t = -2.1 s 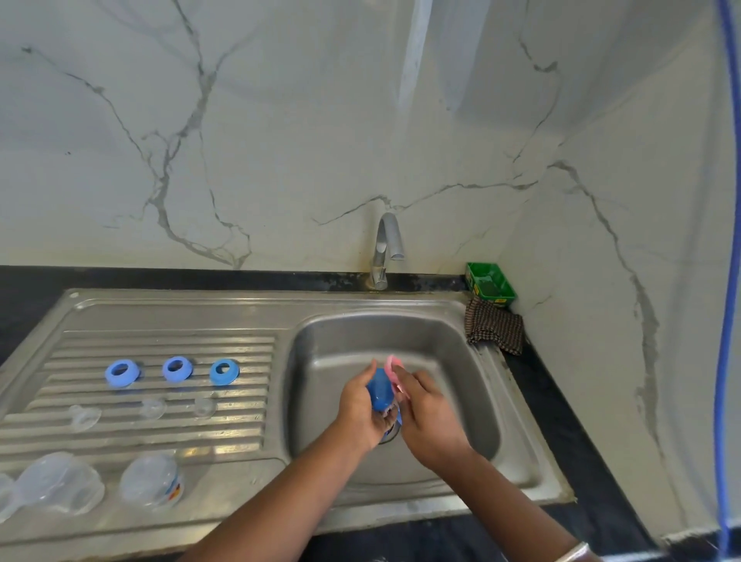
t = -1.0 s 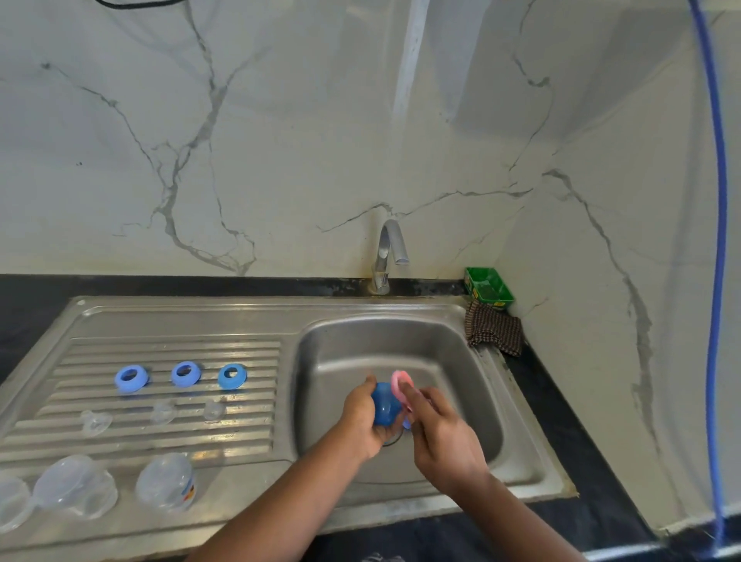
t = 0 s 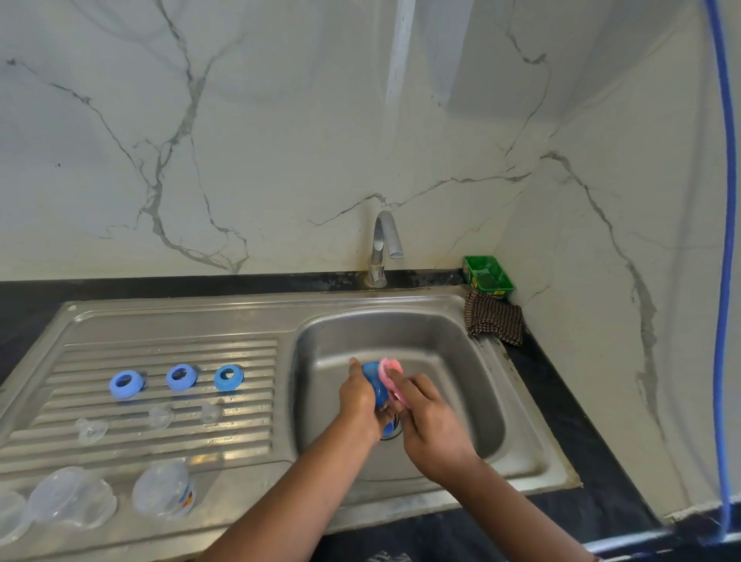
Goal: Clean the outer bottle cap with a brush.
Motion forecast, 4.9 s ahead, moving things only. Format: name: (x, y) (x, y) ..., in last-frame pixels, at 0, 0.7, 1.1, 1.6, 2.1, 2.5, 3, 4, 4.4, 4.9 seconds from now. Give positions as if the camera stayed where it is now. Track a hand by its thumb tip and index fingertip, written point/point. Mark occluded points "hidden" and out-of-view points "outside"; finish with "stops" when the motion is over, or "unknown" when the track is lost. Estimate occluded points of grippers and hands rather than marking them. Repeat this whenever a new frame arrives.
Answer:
dark blue domed bottle cap: (374, 381) (392, 376) (404, 373) (408, 385) (396, 378) (408, 376) (410, 387) (411, 373) (399, 381) (394, 385)
pink sponge brush with white handle: (391, 377) (408, 366) (423, 360) (426, 362) (436, 379) (447, 365) (445, 378) (433, 373) (424, 386) (421, 392)
left hand: (358, 356)/(387, 370) (395, 335)/(409, 359) (411, 336)/(413, 366) (392, 348)/(418, 367) (409, 356)/(404, 373) (438, 376)/(413, 371) (407, 367)/(412, 380) (416, 368)/(414, 362) (395, 370)/(404, 367) (392, 382)/(394, 367)
right hand: (399, 406)/(383, 364) (411, 382)/(401, 350) (424, 370)/(410, 352) (432, 379)/(416, 348) (440, 390)/(421, 363) (445, 376)/(445, 363) (432, 375)/(441, 367) (431, 370)/(435, 374) (425, 382)/(422, 382) (423, 392)/(430, 411)

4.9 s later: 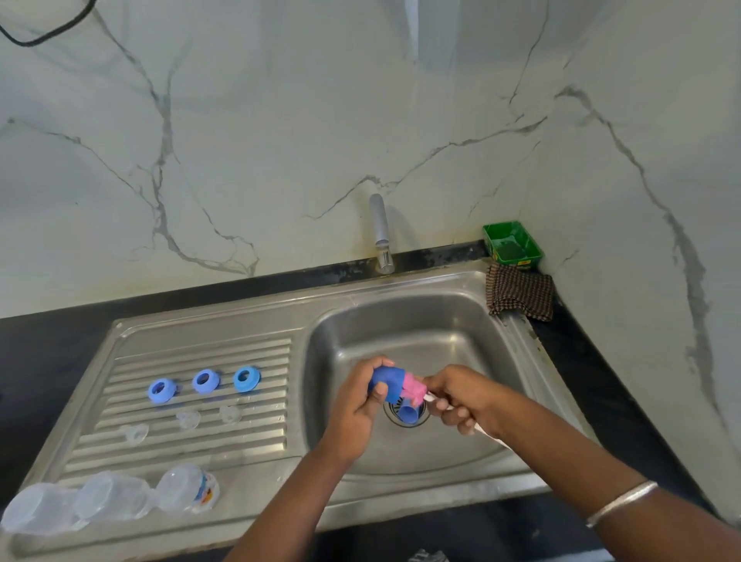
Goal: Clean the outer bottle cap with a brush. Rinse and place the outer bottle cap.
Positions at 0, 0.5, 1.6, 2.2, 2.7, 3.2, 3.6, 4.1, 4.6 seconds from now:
dark blue domed bottle cap: (388, 382) (375, 393) (377, 369) (425, 327) (436, 324) (412, 307) (396, 308) (394, 300) (389, 298)
pink sponge brush with white handle: (413, 389) (398, 394) (404, 370) (506, 293) (520, 281) (528, 285) stops
left hand: (384, 380)/(388, 363) (369, 368)/(385, 378) (368, 357)/(383, 359) (417, 314)/(423, 318) (426, 311)/(433, 316) (409, 290)/(416, 302) (391, 297)/(404, 302) (387, 289)/(405, 292) (384, 285)/(399, 293)
right hand: (422, 386)/(422, 409) (405, 399)/(396, 379) (417, 382)/(420, 367) (516, 311)/(519, 307) (536, 297)/(543, 296) (467, 292)/(476, 278) (392, 257)/(387, 257) (382, 262)/(379, 271) (392, 254)/(386, 254)

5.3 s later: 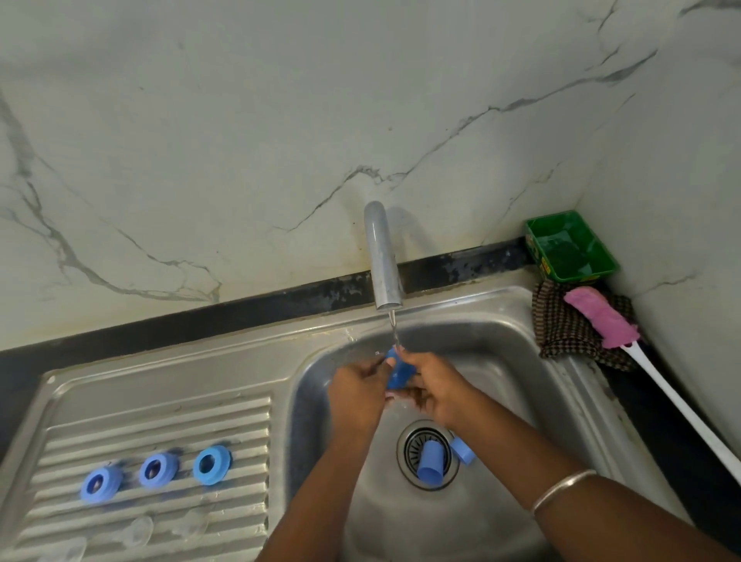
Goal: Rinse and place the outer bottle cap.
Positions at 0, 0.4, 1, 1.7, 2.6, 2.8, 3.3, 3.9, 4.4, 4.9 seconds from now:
dark blue domed bottle cap: (398, 369) (405, 370) (389, 373) (392, 356) (397, 354) (391, 386) (383, 497) (345, 468) (237, 415) (220, 415)
metal faucet handle: hidden hidden hidden hidden (403, 294) (390, 278) stops
left hand: (390, 355)/(393, 358) (381, 394)/(392, 385) (355, 401)/(363, 401) (379, 338)/(405, 348) (424, 356)/(402, 353) (413, 398)/(388, 384) (410, 531)/(383, 491) (291, 522)/(281, 500) (276, 519)/(275, 502) (275, 519)/(274, 499)
right hand: (394, 351)/(390, 366) (394, 394)/(395, 355) (376, 384)/(389, 349) (392, 364)/(392, 348) (388, 302)/(390, 292) (394, 392)/(398, 383) (366, 492)/(387, 481) (328, 476)/(347, 448) (229, 427)/(238, 397) (216, 429)/(217, 397)

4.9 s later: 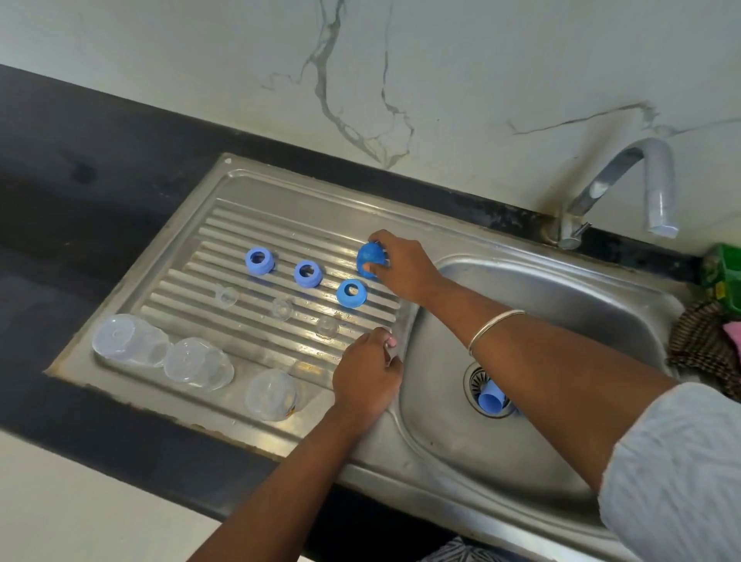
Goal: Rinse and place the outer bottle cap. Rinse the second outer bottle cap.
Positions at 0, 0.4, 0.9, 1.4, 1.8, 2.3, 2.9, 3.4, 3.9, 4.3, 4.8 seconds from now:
light blue cylindrical bottle cap: (492, 397) (492, 397) (492, 397) (481, 402) (472, 392) (484, 387) (530, 290) (549, 278) (545, 283) (527, 296) (535, 298)
metal faucet handle: (570, 224) (570, 224) (570, 224) (570, 224) (570, 224) (570, 224) (585, 219) (577, 225) (580, 222) (591, 220) (591, 220)
left hand: (392, 357)/(395, 343) (393, 359)/(403, 344) (445, 384)/(451, 361) (478, 399)/(479, 383) (477, 387)/(474, 374) (516, 355)/(512, 380) (568, 302)/(555, 280) (588, 295)/(572, 266) (583, 302)/(568, 270) (560, 278)/(557, 286) (557, 292)/(571, 300)
right hand: (368, 268)/(374, 244) (415, 300)/(432, 268) (519, 406)/(509, 393) (505, 392)/(492, 389) (473, 389)/(494, 396) (508, 355)/(496, 382) (599, 217)/(584, 214) (574, 219)/(559, 237) (587, 219)/(566, 222) (568, 290)/(552, 289) (562, 287)/(537, 290)

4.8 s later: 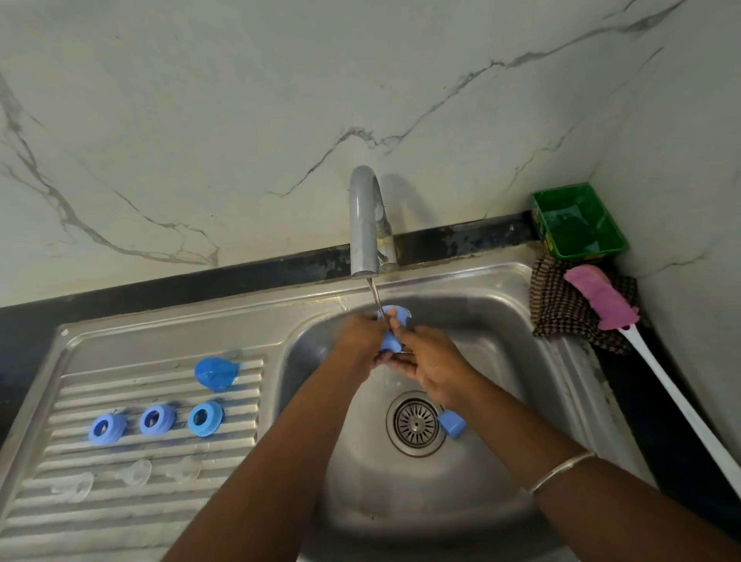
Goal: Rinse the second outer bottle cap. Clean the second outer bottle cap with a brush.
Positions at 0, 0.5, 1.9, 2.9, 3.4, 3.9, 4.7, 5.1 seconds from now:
pink sponge brush with white handle: (602, 297) (602, 297) (602, 297) (602, 297) (569, 279) (441, 353) (362, 451) (376, 422)
light blue cylindrical bottle cap: (394, 328) (378, 352) (392, 326) (416, 430) (427, 447) (391, 416) (347, 421) (357, 467)
left hand: (396, 322)/(404, 328) (364, 362)/(377, 328) (400, 342)/(388, 319) (425, 401)/(401, 418) (436, 435)/(410, 444) (384, 405)/(396, 409) (326, 407)/(364, 414) (334, 419)/(376, 435)
right hand: (392, 318)/(380, 327) (371, 373)/(364, 337) (369, 255)/(380, 252) (547, 301)/(553, 293) (589, 309)/(589, 281) (459, 384)/(439, 346) (369, 518)/(337, 467) (370, 476)/(349, 440)

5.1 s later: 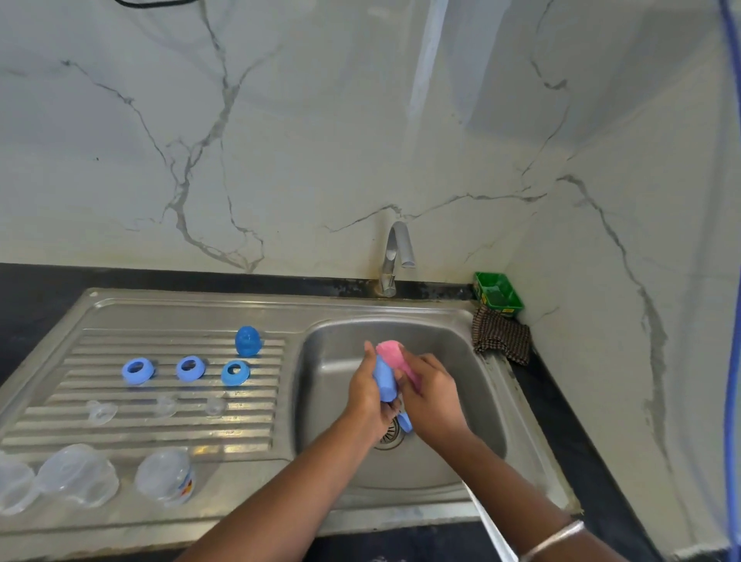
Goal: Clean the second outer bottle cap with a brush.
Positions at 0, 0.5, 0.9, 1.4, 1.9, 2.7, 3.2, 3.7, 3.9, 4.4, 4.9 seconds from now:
pink sponge brush with white handle: (395, 358) (395, 363) (391, 383) (396, 370) (396, 373) (391, 367) (391, 398) (377, 402) (380, 396) (392, 382) (384, 414)
light blue cylindrical bottle cap: (384, 379) (390, 390) (376, 375) (381, 388) (385, 389) (380, 388) (363, 380) (361, 392) (358, 388) (351, 405) (357, 412)
left hand: (374, 348)/(399, 359) (378, 363)/(403, 373) (363, 344)/(390, 369) (388, 354)/(402, 368) (372, 359)/(401, 375) (370, 349)/(399, 372) (349, 348)/(367, 368) (352, 387)/(368, 391) (348, 369)/(367, 385) (353, 376)/(357, 399) (361, 393)/(364, 408)
right hand: (399, 374)/(390, 350) (401, 377)/(391, 355) (397, 401)/(390, 375) (398, 384)/(388, 363) (407, 392)/(399, 360) (395, 380)/(387, 361) (389, 394)/(383, 403) (391, 430)/(374, 400) (393, 419)/(379, 390) (400, 393)/(390, 368) (387, 421)/(370, 410)

